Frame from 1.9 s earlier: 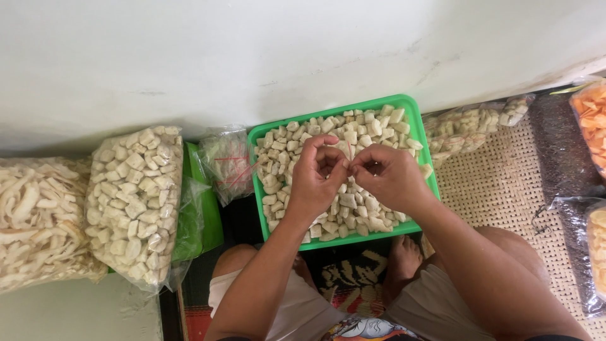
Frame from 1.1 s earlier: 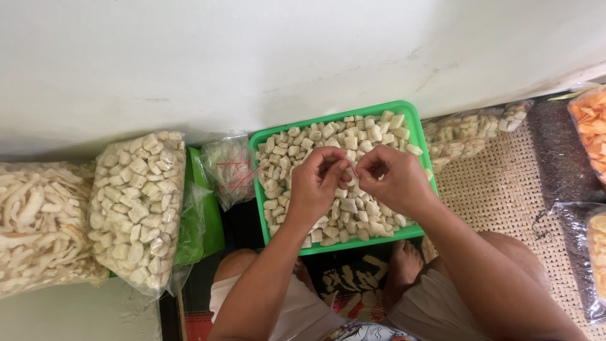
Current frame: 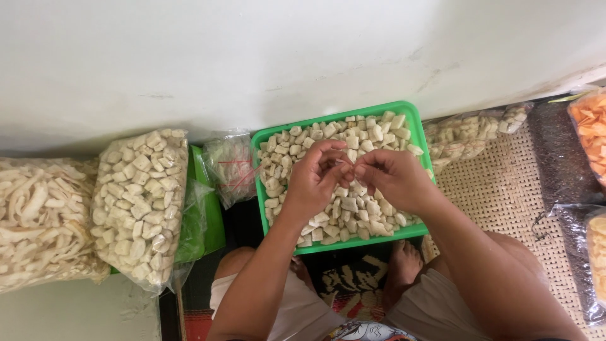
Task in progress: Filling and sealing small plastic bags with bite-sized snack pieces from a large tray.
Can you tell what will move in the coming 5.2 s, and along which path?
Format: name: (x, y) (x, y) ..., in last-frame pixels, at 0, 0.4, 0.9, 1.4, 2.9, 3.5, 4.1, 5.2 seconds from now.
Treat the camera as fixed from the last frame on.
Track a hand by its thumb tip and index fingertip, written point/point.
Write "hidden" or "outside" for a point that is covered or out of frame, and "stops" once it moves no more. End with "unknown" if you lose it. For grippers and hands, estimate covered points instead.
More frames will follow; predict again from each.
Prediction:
small clear zip bag with red seal: (351, 174) (349, 173) (350, 173) (352, 157) (348, 154) (350, 164) (345, 160) (344, 156)
left hand: (347, 163)/(345, 144) (346, 161)/(344, 145) (347, 162)/(345, 144) (353, 166)/(344, 147) (359, 181)/(338, 127) (360, 178)/(349, 147) (357, 175)/(347, 141) (357, 173)/(343, 132)
right hand: (361, 171)/(359, 174) (360, 171)/(357, 174) (361, 172)/(360, 173) (360, 172)/(355, 167) (363, 166)/(369, 147) (363, 167)/(365, 151) (354, 172)/(356, 167) (435, 115)/(436, 116)

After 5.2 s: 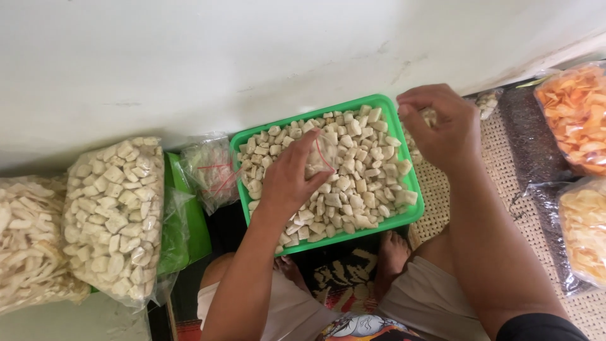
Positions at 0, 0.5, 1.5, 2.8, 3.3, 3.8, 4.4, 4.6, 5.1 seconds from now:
small clear zip bag with red seal: (319, 154) (316, 154) (318, 151) (324, 157) (327, 159) (324, 161) (326, 166) (328, 169) (330, 175)
left hand: (334, 171)/(316, 131) (332, 168)/(314, 129) (332, 166)/(314, 125) (335, 177)/(319, 128) (336, 181)/(321, 134) (339, 182)/(323, 136) (341, 187)/(327, 139) (339, 190)/(329, 143) (339, 194)/(332, 160)
right hand: (404, 108)/(405, 108) (396, 120)/(391, 114) (361, 130)/(362, 116) (340, 154)/(338, 146) (343, 146)/(342, 143) (341, 149)/(339, 142) (340, 156)/(340, 145) (345, 157)/(342, 150) (348, 158)/(349, 151)

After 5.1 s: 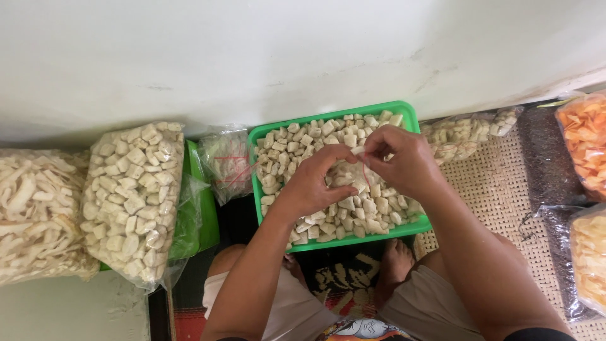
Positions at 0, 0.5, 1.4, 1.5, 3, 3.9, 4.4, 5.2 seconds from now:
small clear zip bag with red seal: (349, 174) (349, 156) (338, 147) (337, 148) (342, 150) (344, 151) (350, 159) (353, 164)
cream snack piece: hidden hidden hidden hidden (378, 137) (366, 142) hidden hidden
left hand: (357, 194)/(353, 159) (354, 182)/(347, 149) (348, 169)/(335, 140) (347, 170)/(334, 141) (351, 173)/(338, 142) (354, 177)/(342, 141) (358, 187)/(350, 150) (358, 185)/(354, 150)
right hand: (369, 159)/(371, 152) (393, 133)/(395, 122) (408, 129)/(403, 124) (397, 131)/(392, 125) (389, 145)/(390, 135) (367, 155)/(370, 136) (369, 160)/(368, 151) (368, 161)/(373, 155)

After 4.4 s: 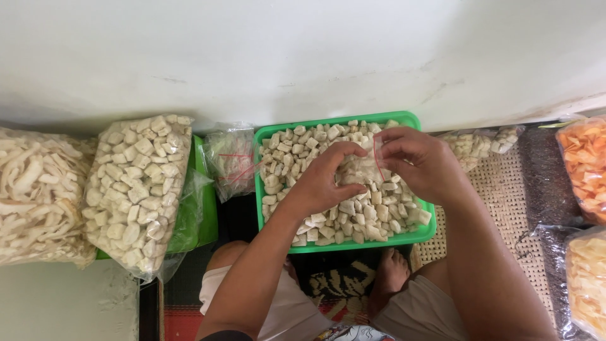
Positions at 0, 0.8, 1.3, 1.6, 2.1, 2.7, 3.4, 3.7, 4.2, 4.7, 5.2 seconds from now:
small clear zip bag with red seal: (363, 163) (365, 168) (364, 169) (364, 163) (361, 165) (364, 160) (350, 151) stops
left hand: (368, 191)/(363, 154) (369, 189)/(368, 155) (367, 190)/(365, 156) (368, 189)/(362, 150) (369, 184)/(364, 144) (368, 185)/(362, 141) (358, 175)/(343, 129) stops
right hand: (381, 165)/(381, 156) (379, 167)/(385, 161) (374, 166)/(380, 163) (378, 165)/(374, 162) (391, 163)/(371, 157) (442, 130)/(435, 122) (409, 140)/(406, 130) (409, 141)/(402, 136) (406, 154)/(398, 147) (400, 148)/(394, 146) (406, 145)/(398, 139)

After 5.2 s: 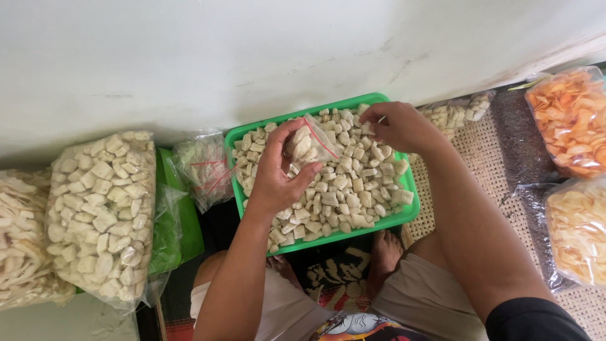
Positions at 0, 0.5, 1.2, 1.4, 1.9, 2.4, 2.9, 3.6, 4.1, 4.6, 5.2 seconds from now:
small clear zip bag with red seal: (310, 142) (307, 142) (301, 142) (307, 146) (313, 146) (315, 149) (316, 151) (316, 155) (319, 155) stops
cream snack piece: hidden hidden (353, 132) (351, 131) (351, 128) (336, 133) hidden hidden hidden hidden hidden
left hand: (324, 167)/(302, 123) (322, 167)/(298, 124) (317, 168)/(292, 125) (321, 170)/(297, 125) (323, 167)/(304, 126) (327, 169)/(310, 127) (327, 171)/(313, 129) (331, 174)/(318, 130) (332, 175)/(318, 130) (333, 176)/(321, 129) (339, 184)/(324, 131)
right hand: (372, 129)/(364, 124) (372, 132)/(364, 124) (361, 135)/(357, 124) (359, 134)/(353, 121) (355, 130)/(346, 118) (339, 141)/(338, 123) (339, 153)/(334, 143) (336, 149)/(334, 140) (342, 146)/(335, 138) (343, 148)/(336, 143) (339, 155)/(335, 149)

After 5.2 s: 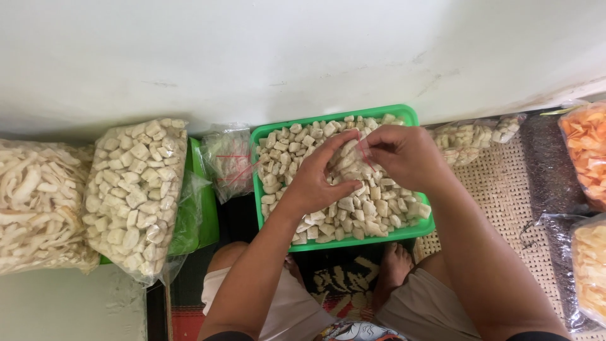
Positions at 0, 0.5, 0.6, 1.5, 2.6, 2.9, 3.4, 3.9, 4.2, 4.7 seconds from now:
small clear zip bag with red seal: (350, 159) (349, 159) (350, 160) (343, 145) (351, 147) (352, 146) (349, 145) (346, 142) (342, 142) (340, 141)
left hand: (365, 187)/(356, 134) (364, 184)/(356, 133) (364, 184)/(356, 134) (354, 173)/(338, 122) (362, 175)/(347, 125) (361, 174)/(348, 124) (360, 175)/(345, 124) (357, 171)/(342, 120) (355, 169)/(338, 117) (354, 169)/(335, 119)
right hand: (368, 159)/(365, 153) (368, 157)/(365, 152) (369, 158)/(365, 152) (417, 134)/(413, 129) (413, 159)/(401, 150) (418, 160)/(405, 154) (418, 159)/(413, 158) (404, 169)/(402, 161) (405, 166)/(402, 160) (392, 166)/(391, 163)

